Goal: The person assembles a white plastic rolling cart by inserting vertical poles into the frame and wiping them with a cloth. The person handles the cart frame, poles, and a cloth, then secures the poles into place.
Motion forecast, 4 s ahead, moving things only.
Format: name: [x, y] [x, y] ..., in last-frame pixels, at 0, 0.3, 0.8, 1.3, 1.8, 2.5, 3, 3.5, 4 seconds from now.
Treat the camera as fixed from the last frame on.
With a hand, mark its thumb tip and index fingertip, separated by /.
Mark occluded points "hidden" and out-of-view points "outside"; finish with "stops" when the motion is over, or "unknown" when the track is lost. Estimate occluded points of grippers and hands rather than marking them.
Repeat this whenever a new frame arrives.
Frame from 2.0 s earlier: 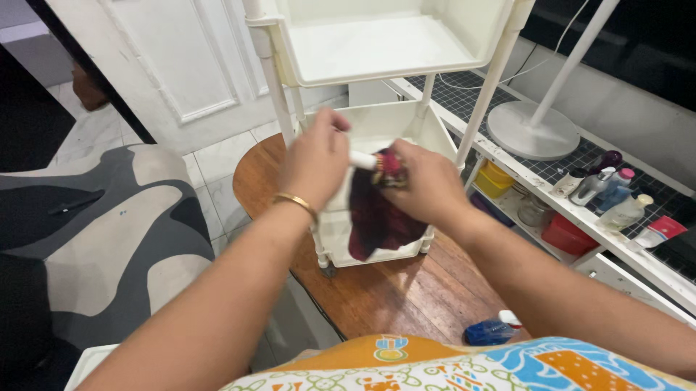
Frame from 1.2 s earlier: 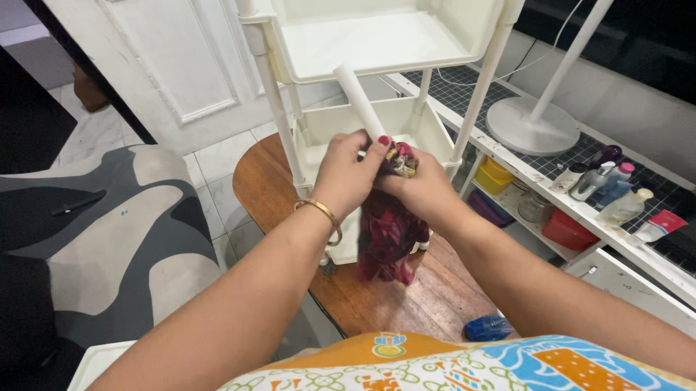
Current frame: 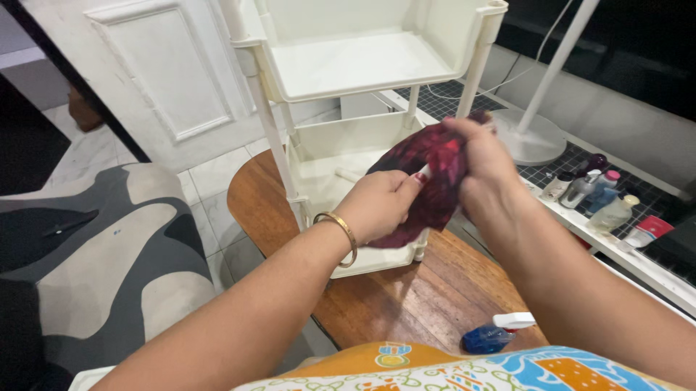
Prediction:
white plastic pole: [431, 166] [438, 165] [423, 138] [387, 174] [373, 160] [391, 166] [442, 157] [445, 160] [433, 122]
dark red patterned cloth: [433, 174] [455, 176] [515, 139] [408, 205] [384, 182] [405, 200] [415, 202] [436, 196] [439, 175]
left hand: [417, 181]/[410, 206] [426, 169]/[416, 196] [393, 149]/[395, 181] [377, 158]/[368, 171] [361, 142]/[359, 147] [376, 147]/[376, 148] [414, 162]/[409, 158] [418, 155]/[412, 155] [402, 141]/[405, 142]
right hand: [449, 118]/[446, 122] [474, 118]/[467, 127] [555, 84]/[550, 82] [399, 181]/[408, 154] [388, 169]/[396, 145] [414, 171]/[419, 154] [436, 135]/[435, 140] [458, 136]/[458, 138] [513, 117]/[477, 108]

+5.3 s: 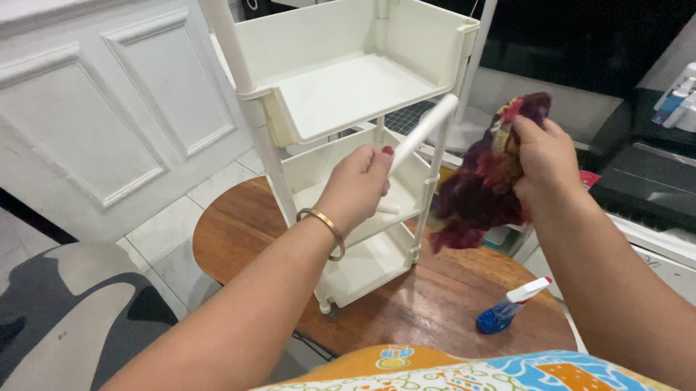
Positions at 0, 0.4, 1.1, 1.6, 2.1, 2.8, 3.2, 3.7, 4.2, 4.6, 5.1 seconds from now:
white plastic pole: [416, 136] [413, 104] [417, 124] [431, 184] [425, 188] [435, 169] [452, 163] [451, 171] [426, 127] [452, 168] [443, 200]
dark red patterned cloth: [489, 176] [415, 178] [469, 184] [450, 211] [444, 228] [446, 226] [470, 229] [465, 236] [450, 246] [480, 135] [462, 200]
left hand: [393, 151]/[388, 175] [429, 175]/[401, 154] [390, 150]/[387, 174] [412, 171]/[407, 188] [393, 167]/[396, 161] [432, 167]/[431, 154] [456, 163]/[451, 143] [460, 155]/[444, 133] [454, 136]/[443, 138] [446, 159]/[452, 176] [463, 209]/[447, 222]
right hand: [516, 115]/[506, 115] [464, 155]/[443, 131] [521, 115]/[488, 117] [440, 182]/[451, 171] [434, 191]/[445, 178] [425, 206]/[442, 187] [452, 197]/[456, 175] [448, 195]/[464, 186] [437, 198]/[436, 196] [482, 189]/[487, 137] [447, 201]/[451, 181]

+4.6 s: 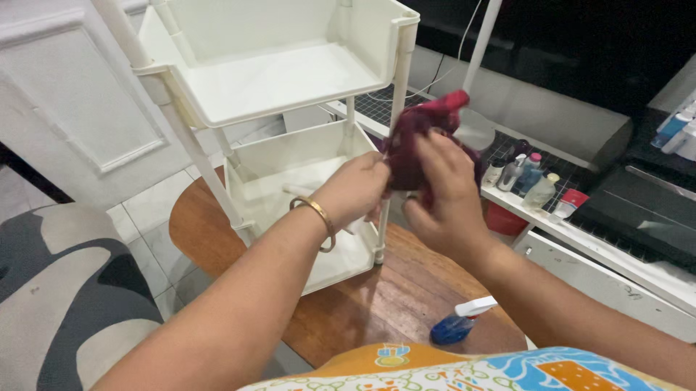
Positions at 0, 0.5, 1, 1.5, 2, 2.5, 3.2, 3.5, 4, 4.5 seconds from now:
white plastic pole: [391, 172] [378, 203] [362, 176] [388, 203] [379, 205] [382, 190] [397, 183] [395, 182] [394, 182] [373, 179]
dark red patterned cloth: [419, 141] [397, 206] [439, 198] [408, 225] [396, 199] [394, 179] [418, 202] [386, 234] [383, 239] [437, 183]
left hand: [388, 163]/[394, 180] [394, 214]/[380, 226] [353, 194]/[354, 205] [387, 216]/[383, 224] [383, 221]/[377, 221] [378, 192]/[389, 214] [382, 188]/[389, 214] [386, 196]/[381, 194] [385, 195]/[375, 199] [369, 181]/[363, 217]
right hand: [418, 197]/[422, 144] [384, 205]/[387, 185] [434, 166]/[449, 150] [406, 163]/[402, 166] [404, 193]/[394, 182] [402, 188]/[401, 169] [463, 122]/[444, 124] [401, 152]/[393, 158] [396, 150]/[391, 158] [394, 177]/[381, 148]

